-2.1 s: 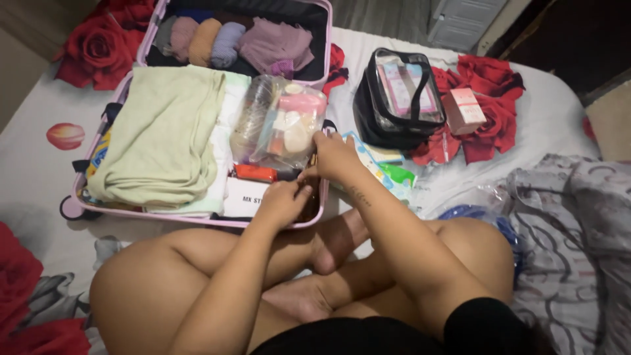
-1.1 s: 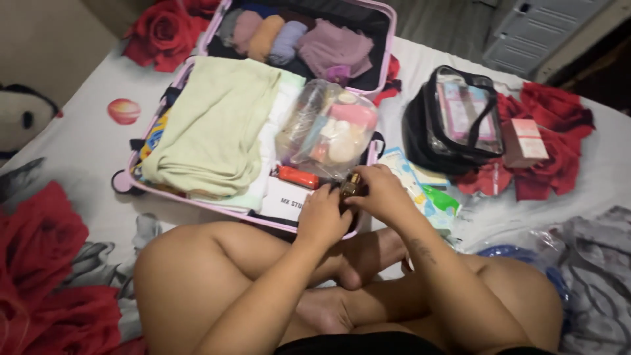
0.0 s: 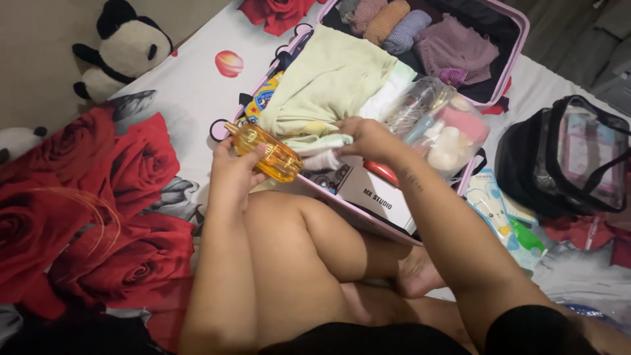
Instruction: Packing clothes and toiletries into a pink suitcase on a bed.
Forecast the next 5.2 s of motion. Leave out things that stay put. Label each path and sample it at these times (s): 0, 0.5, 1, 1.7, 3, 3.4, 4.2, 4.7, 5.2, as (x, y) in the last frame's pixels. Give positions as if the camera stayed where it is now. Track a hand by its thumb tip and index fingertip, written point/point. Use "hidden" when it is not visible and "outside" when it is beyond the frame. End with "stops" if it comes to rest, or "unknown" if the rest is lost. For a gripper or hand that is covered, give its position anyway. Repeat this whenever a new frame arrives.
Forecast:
amber perfume bottle: (266, 153) (268, 154) (290, 168) hidden hidden hidden hidden hidden hidden
stack of folded clothes with pale green top: (325, 91) (329, 92) (339, 72) (342, 79) (345, 95) stops
blue-edged printed packet: (490, 212) (490, 212) (490, 212) (490, 212) (490, 212) (491, 193) (530, 155) (392, 179) (402, 190)
left hand: (260, 146)/(240, 134) (259, 147)/(241, 139) (289, 147)/(294, 140) (270, 90)/(272, 79) (354, 134)/(355, 108) (424, 175)/(431, 157) (398, 154)/(394, 148) (379, 178)/(381, 160) (397, 186)/(396, 175)
right hand: (338, 155)/(332, 136) (325, 164)/(322, 140) (360, 85)/(366, 73) (322, 135)/(330, 107) (504, 204)/(510, 186) (488, 234)/(518, 197) (548, 205)/(565, 190) (416, 206)/(420, 199) (480, 183)/(481, 176)

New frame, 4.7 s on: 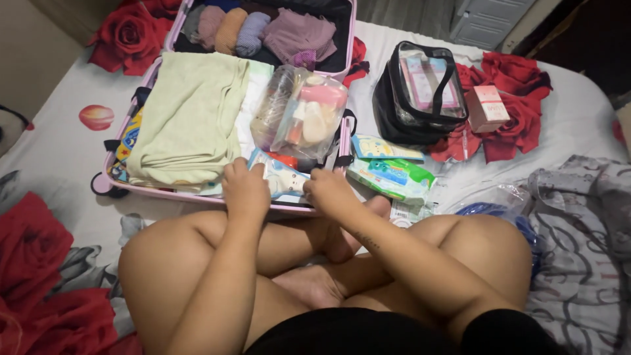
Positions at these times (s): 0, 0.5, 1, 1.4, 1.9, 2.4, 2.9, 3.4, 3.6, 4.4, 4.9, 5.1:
blue-edged printed packet: (281, 179) (297, 183) (301, 183) (302, 180) (309, 122) (348, 109) hidden hidden hidden hidden hidden hidden
blue-edged cream packets: (386, 150) (386, 150) (377, 134) (355, 130) (354, 119) (366, 126) (385, 142) (355, 167) (347, 177) (338, 178) (334, 178) (330, 176)
left hand: (268, 184)/(261, 167) (287, 184)/(283, 174) (301, 200)/(276, 169) (280, 177)/(263, 153) (287, 100)/(297, 97) (345, 139)/(337, 122) (328, 165)/(329, 158) (325, 164)/(319, 167) (325, 164)/(318, 168) (332, 181)/(332, 179) (330, 198)/(330, 195) (332, 196)/(332, 194)
right hand: (307, 195)/(308, 187) (351, 153)/(350, 147) (387, 148)/(389, 145) (370, 143)/(368, 141) (353, 135)/(356, 124) (353, 132)/(358, 120) (380, 128)/(376, 125) (355, 151)/(367, 146) (344, 159)/(362, 148) (344, 141)/(348, 136) (341, 145)/(340, 147) (340, 143)/(337, 146)

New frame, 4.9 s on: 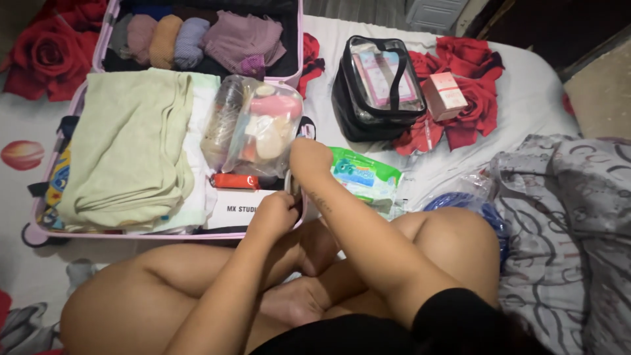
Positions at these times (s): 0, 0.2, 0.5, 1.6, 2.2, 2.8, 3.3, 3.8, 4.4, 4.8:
blue-edged cream packets: (296, 187) (292, 184) (290, 174) stops
green wet wipes pack: (365, 177) (365, 177) (353, 186) (377, 158) stops
small clear pinkish packet: hidden hidden hidden hidden (318, 201) (289, 173) (224, 213) (202, 229) hidden hidden
white-green sachet with barcode: hidden hidden hidden (381, 209) (318, 228) (267, 253) stops
left hand: (295, 208)/(294, 204) (295, 206)/(295, 204) (297, 201)/(295, 201) (299, 205)/(296, 203) (314, 209)/(310, 196) (219, 214)/(217, 211) (202, 211)/(197, 202) (191, 206)/(194, 199) (175, 216)/(183, 211) (179, 212)/(182, 215)
right hand: (301, 150)/(300, 152) (300, 148)/(298, 151) (309, 161)/(314, 140) (376, 213)/(370, 199) (326, 212)/(324, 199) (298, 176)/(296, 173) (235, 224)/(237, 214) (212, 238)/(212, 233) (205, 223)/(211, 219) (206, 228)/(212, 224)

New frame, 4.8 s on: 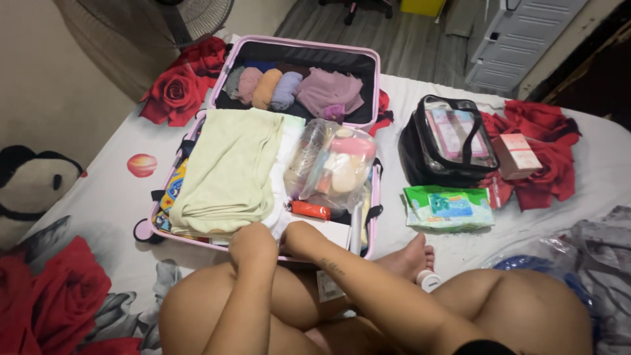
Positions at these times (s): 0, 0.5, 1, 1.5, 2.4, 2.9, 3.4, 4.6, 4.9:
white-green sachet with barcode: (329, 286) (329, 286) (329, 286) (329, 286) (329, 286) (329, 286) (335, 277) (331, 199) (321, 215)
small white jar: (429, 281) (429, 281) (429, 281) (427, 266) (367, 232) (331, 212) (334, 214) hidden hidden
left hand: (260, 233)/(260, 236) (264, 238)/(262, 239) (292, 244)/(283, 250) (299, 237)/(304, 231) (316, 218)/(321, 210) (317, 221)/(324, 207) (310, 217)/(317, 208) (329, 230)/(340, 212) (330, 228)/(329, 210)
right hand: (280, 252)/(284, 248) (291, 249)/(292, 246) (394, 238)/(400, 232) (423, 266)/(421, 256) (335, 219)/(333, 213) (332, 228)/(327, 210) (333, 294)/(328, 288) (347, 201)/(347, 194) (336, 219)/(332, 209)

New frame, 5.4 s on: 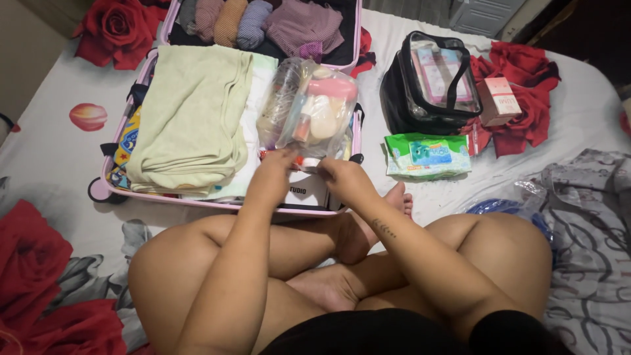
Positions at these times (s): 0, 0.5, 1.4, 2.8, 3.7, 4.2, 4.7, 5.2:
small white jar: (311, 165) (306, 163) hidden hidden (355, 168) stops
red-orange tube: (276, 156) (279, 157) (282, 156) (295, 164) stops
black and clear toiletry bag: (431, 83) (431, 83) (431, 83) (431, 83) (431, 83) (420, 89) (394, 93) (421, 100)
small pink and green sachet: hidden hidden hidden hidden (480, 135) (484, 143) (446, 127) (485, 123)
left hand: (285, 171)/(295, 161) (274, 178)/(282, 173) (283, 171)/(278, 169) (279, 169)/(279, 164) (434, 133)/(444, 122) (422, 125)/(425, 121) (370, 131)/(379, 124) (465, 127)/(458, 122)
right hand: (322, 173)/(321, 169) (316, 175)/(310, 168) (313, 168)/(313, 166) (323, 171)/(319, 168) (464, 141)/(462, 147) (481, 148)/(477, 155) (429, 139)/(439, 128) (469, 132)/(474, 131)

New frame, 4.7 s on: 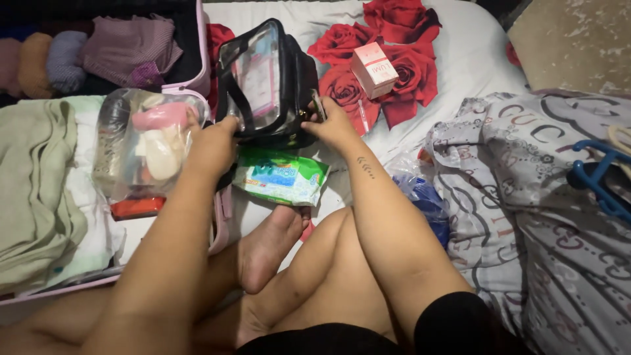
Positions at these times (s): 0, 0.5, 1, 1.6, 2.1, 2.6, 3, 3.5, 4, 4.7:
black and clear toiletry bag: (264, 84) (286, 85) (298, 91) (309, 104) (317, 91) (310, 92) (313, 91) (316, 95) (316, 96) (285, 98)
small pink and green sachet: (317, 106) (357, 90) (349, 120) (351, 126) (329, 131) (350, 96) hidden hidden hidden hidden
left hand: (227, 138)/(237, 128) (315, 107)/(307, 105) (290, 123)/(295, 113) (323, 126)/(308, 120) (296, 80)/(283, 86) (296, 101)/(284, 104) (296, 99)/(284, 103) (303, 116)/(299, 99) (298, 137)/(299, 121) (283, 109)/(274, 123)
right hand: (304, 125)/(313, 110) (345, 105)/(351, 101) (343, 130)/(345, 124) (341, 140)/(347, 134) (323, 127)/(320, 126) (349, 100)/(358, 88) (333, 109)/(342, 107) (292, 143)/(301, 144) (373, 108)/(377, 113) (327, 149)/(327, 146)

